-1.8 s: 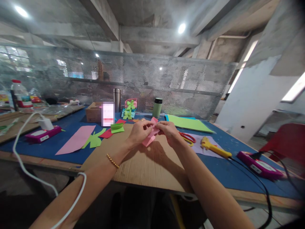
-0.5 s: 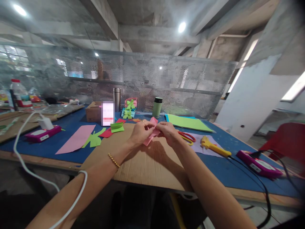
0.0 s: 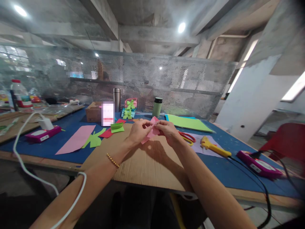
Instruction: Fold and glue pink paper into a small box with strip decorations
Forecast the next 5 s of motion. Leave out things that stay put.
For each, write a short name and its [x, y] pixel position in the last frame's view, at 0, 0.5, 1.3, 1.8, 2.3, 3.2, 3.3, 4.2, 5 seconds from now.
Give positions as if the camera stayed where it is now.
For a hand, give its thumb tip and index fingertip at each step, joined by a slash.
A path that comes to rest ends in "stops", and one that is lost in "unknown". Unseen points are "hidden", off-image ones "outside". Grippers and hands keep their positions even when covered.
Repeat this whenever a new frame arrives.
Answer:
pink folded paper: [151, 131] [151, 131] [151, 132] [154, 131] [154, 131] [154, 138] [153, 141] [152, 136] [151, 130]
right hand: [154, 126]/[155, 127] [152, 128]/[153, 127] [151, 125]/[153, 127] [154, 126]/[155, 129] [155, 127]/[156, 129] [154, 123]/[154, 124] [153, 124]/[153, 124] [162, 118]/[162, 120] [155, 124]/[155, 128]

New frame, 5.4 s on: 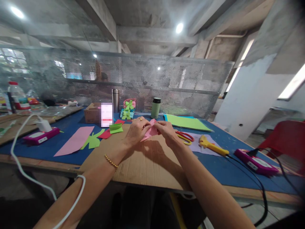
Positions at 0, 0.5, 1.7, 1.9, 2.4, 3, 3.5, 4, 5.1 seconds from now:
right hand: [154, 126]/[156, 130] [152, 128]/[152, 130] [150, 129]/[150, 130] [151, 129]/[150, 130] [149, 127]/[148, 127] [149, 124]/[148, 126] [150, 124]/[148, 126] [149, 123]/[148, 125] [152, 125]/[152, 128]

